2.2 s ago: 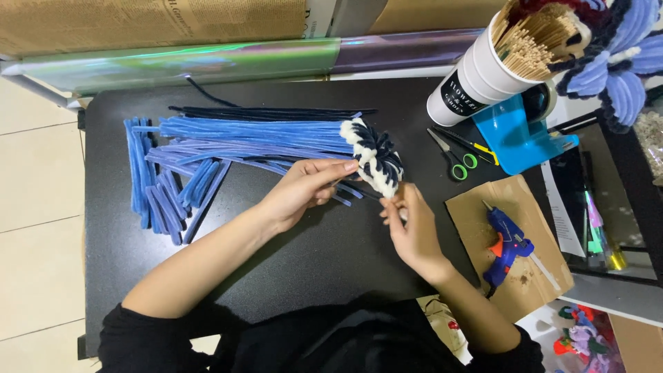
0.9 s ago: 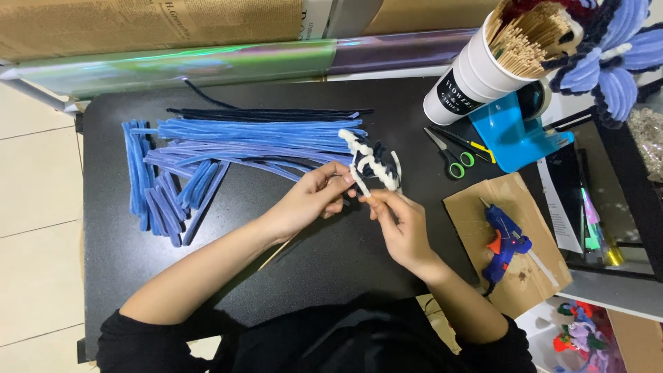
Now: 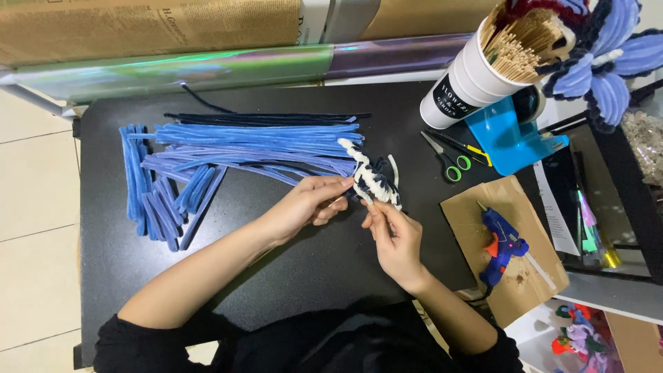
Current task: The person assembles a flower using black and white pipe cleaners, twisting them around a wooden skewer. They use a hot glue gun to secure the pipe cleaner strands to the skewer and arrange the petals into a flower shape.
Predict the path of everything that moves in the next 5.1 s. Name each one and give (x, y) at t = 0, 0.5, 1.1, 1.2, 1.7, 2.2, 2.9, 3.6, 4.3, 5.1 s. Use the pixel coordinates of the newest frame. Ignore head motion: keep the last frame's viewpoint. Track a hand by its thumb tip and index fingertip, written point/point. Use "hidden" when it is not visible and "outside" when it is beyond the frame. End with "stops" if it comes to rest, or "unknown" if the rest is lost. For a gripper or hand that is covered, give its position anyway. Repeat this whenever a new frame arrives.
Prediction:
black flower with ruffled white edges on a skewer: (373, 178) (376, 182) (375, 185) (375, 184) (372, 194) (394, 245) (385, 242) (369, 158) (371, 154) (355, 154)
long white pipe cleaner: (365, 197) (372, 203) (372, 211) (372, 210) (386, 246) (368, 221) (383, 232) (356, 189) (366, 186) (367, 194)
left hand: (347, 181)/(357, 195) (356, 184)/(369, 198) (362, 200)/(361, 209) (360, 198)/(360, 208) (354, 198)/(361, 218) (374, 253)/(369, 251) (364, 235)/(359, 219) (348, 175)/(345, 169) (356, 166)/(351, 191) (340, 167)/(353, 165)
right hand: (374, 208)/(364, 206) (379, 214)/(365, 211) (372, 219)/(364, 215) (372, 219)/(364, 215) (377, 215)/(363, 225) (362, 210)/(361, 217) (379, 219)/(387, 220) (370, 206)/(373, 202) (378, 190)/(376, 187) (368, 187)/(363, 181)

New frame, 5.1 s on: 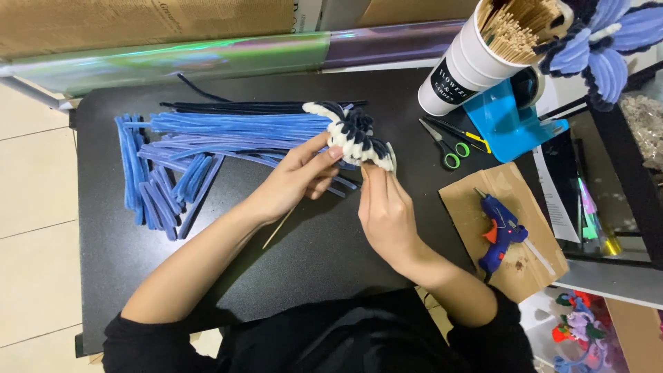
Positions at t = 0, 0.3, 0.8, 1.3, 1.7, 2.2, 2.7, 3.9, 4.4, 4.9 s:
black flower with ruffled white edges on a skewer: (352, 138) (349, 141) (325, 167) (250, 152) outside (269, 231) (310, 176) (422, 137) (423, 131) (424, 129)
long white pipe cleaner: (359, 169) (358, 174) (385, 166) (417, 157) (402, 166) (419, 179) stops
bunch of short blue pipe cleaners: (132, 167) (132, 167) (132, 167) (132, 167) (132, 167) (132, 167) (132, 167) (132, 167) (132, 169) (80, 154)
left hand: (337, 150)/(350, 149) (333, 155)/(348, 147) (313, 192)/(323, 196) (248, 180)/(261, 197) (13, 274)/(48, 235) (259, 238)/(266, 245) (286, 230)/(293, 200) (123, 177)/(87, 125) (140, 164)/(109, 148) (82, 139)/(92, 131)
right hand: (365, 170)/(360, 165) (349, 172)/(355, 166) (318, 193)/(316, 189) (438, 165)/(439, 180) (419, 187)/(419, 180) (302, 268)/(287, 242) (323, 242)/(319, 242) (357, 218)/(353, 209) stops

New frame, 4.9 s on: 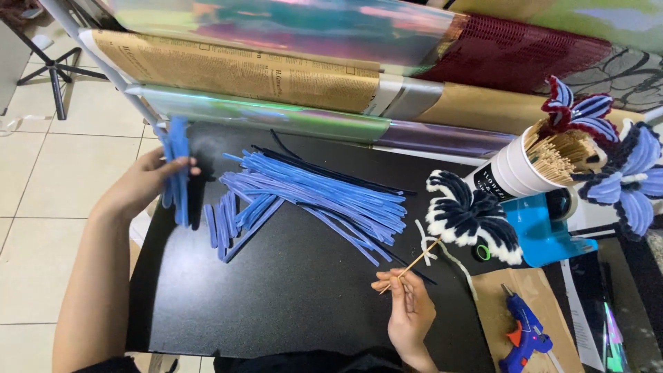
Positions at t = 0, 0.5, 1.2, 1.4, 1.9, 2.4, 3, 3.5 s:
black flower with ruffled white edges on a skewer: (469, 219) (463, 211) (461, 209) (455, 216) (404, 228) (378, 242) (350, 167) (281, 185)
bunch of short blue pipe cleaners: (177, 171) (126, 191) (203, 214) (204, 215) (202, 223) stops
left hand: (185, 160)/(192, 155) (134, 185)/(140, 164) (221, 246)/(187, 200) (221, 243)/(188, 200) (216, 242)/(195, 199) (354, 295)/(365, 289) (353, 233)/(365, 226) (293, 248)/(306, 239)
right hand: (395, 281)/(392, 272) (394, 277)/(390, 269) (393, 279)/(388, 269) (391, 278)/(387, 270) (378, 287)/(381, 280) (358, 289)/(363, 294) (517, 342)/(515, 340) (520, 356)/(531, 355)

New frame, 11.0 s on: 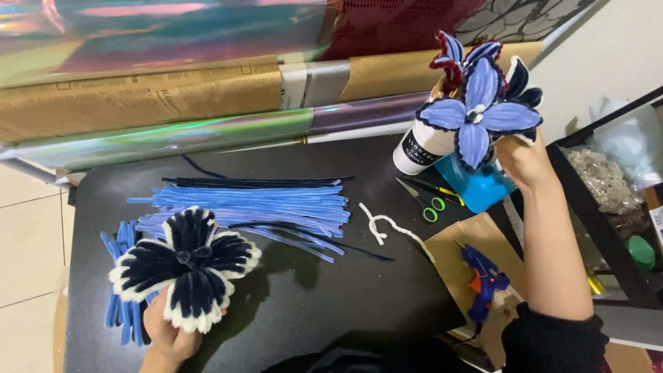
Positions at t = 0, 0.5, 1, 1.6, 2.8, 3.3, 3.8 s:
black flower with ruffled white edges on a skewer: hidden hidden (189, 265) (195, 265) (205, 264) (199, 258) (197, 258)
black lily with smooth white-edged pointed petals: (521, 95) (557, 93) (554, 88) (555, 87) (563, 97) (646, 72) (618, 104)
blue flower with dark red edges: (464, 57) (483, 50) (481, 46) (494, 49) (476, 55) stops
right hand: (492, 131)/(486, 111) (538, 114)/(529, 88) (540, 96)/(554, 80) (546, 91)/(548, 82) (541, 94)/(542, 74) (646, 71)/outside (648, 56)/(645, 30)

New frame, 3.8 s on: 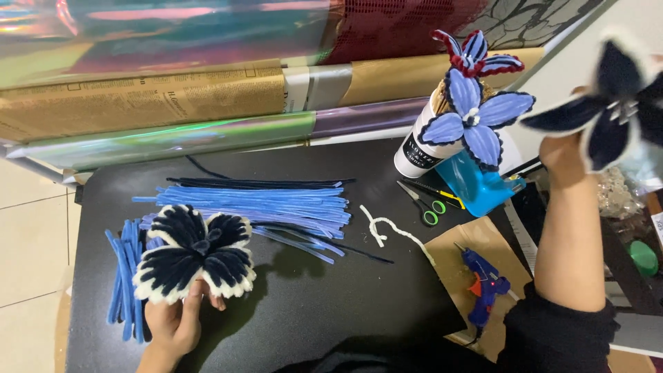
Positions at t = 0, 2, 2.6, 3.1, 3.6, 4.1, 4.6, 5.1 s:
black flower with ruffled white edges on a skewer: (197, 254) (197, 254) (196, 258) (180, 251) (199, 226) (259, 227) (381, 172) (402, 172)
black lily with smooth white-edged pointed petals: (613, 106) hidden (566, 84) stops
left hand: (198, 282)/(219, 300) (195, 286)/(214, 294) (195, 291)/(207, 291) (187, 287)/(203, 281) (223, 285)/(237, 277) (271, 286)/(285, 274) (6, 319)/(26, 299) (26, 214)/(37, 209)
right hand: (642, 58)/(640, 33) outside (522, 110)/(517, 99) (503, 178)/(498, 166) (418, 356)/(397, 335) (299, 337)/(289, 323) (361, 278)/(354, 267) (369, 266)/(364, 256)

